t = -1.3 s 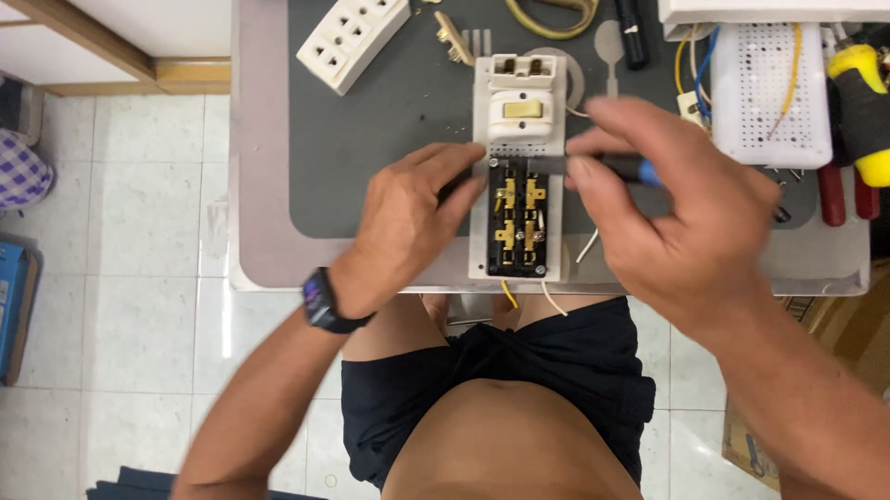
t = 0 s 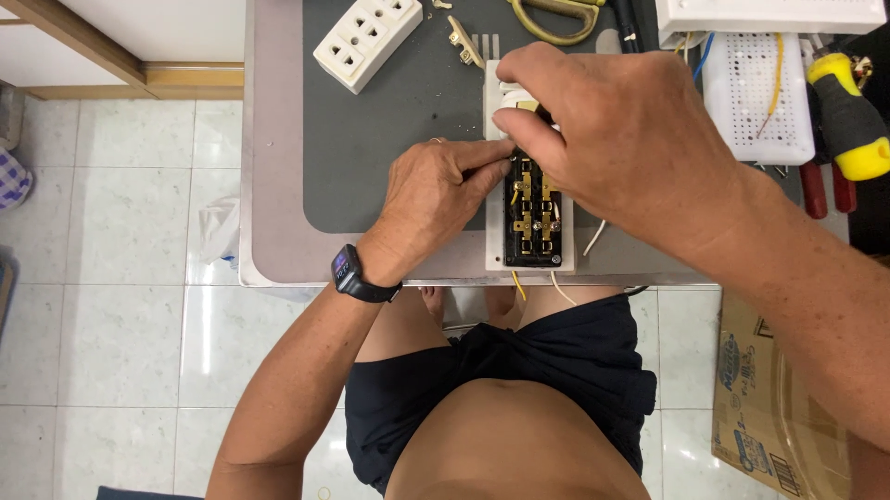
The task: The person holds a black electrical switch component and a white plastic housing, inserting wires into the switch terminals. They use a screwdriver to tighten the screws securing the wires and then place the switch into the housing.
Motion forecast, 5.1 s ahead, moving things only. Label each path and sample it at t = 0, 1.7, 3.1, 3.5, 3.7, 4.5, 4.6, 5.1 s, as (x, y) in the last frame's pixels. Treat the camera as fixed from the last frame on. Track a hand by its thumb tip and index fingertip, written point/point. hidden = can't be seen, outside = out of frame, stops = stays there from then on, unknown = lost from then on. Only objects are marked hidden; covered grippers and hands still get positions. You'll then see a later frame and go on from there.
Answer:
black screwdriver with blue cap: hidden (525, 132) hidden (537, 132) (539, 119) (540, 121) (531, 132) (527, 129)
left hand: (501, 165)/(516, 146) (507, 282)/(489, 139) (494, 281)/(471, 175) (491, 279)/(467, 174) (489, 278)/(468, 170) (486, 274)/(465, 173) (487, 273)/(467, 174) (495, 275)/(485, 176)
right hand: (503, 117)/(515, 77) (572, 95)/(597, 93) (557, 120)/(563, 123) (552, 131)/(563, 104) (535, 125)/(566, 108) (569, 116)/(554, 80) (581, 110)/(540, 86) (531, 116)/(593, 98)

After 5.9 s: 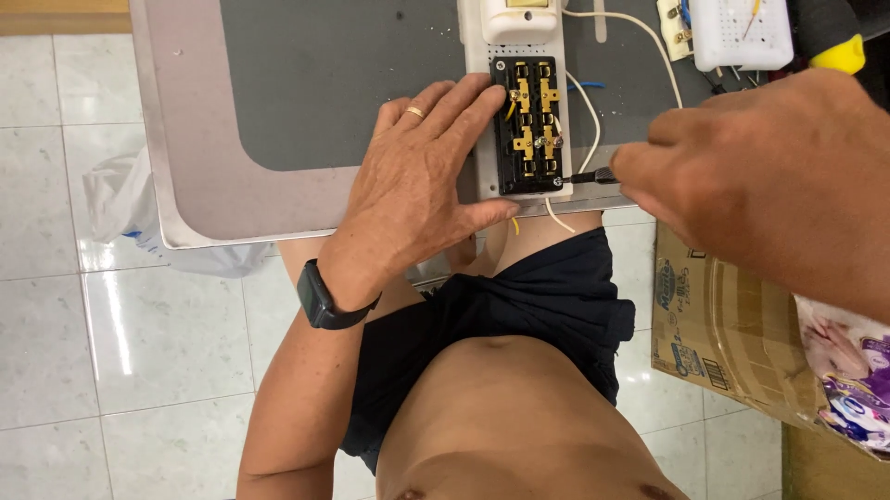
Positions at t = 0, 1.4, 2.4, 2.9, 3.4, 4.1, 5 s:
black screwdriver with blue cap: (606, 175) (619, 123) (603, 128) (632, 94) (635, 87) (658, 64) (752, 45)
left hand: (521, 211)/(497, 88) (532, 205)/(528, 105) (538, 203)/(525, 110) (536, 204)/(522, 115) (539, 206)/(524, 116) (556, 170)/(554, 114) (556, 115)/(556, 127)
right hand: (667, 173)/(683, 184) (620, 109)/(654, 101) (614, 115)/(668, 130) (567, 83)/(610, 31) (594, 65)/(606, 43) (642, 54)/(638, 8) (802, 73)/(801, 68)

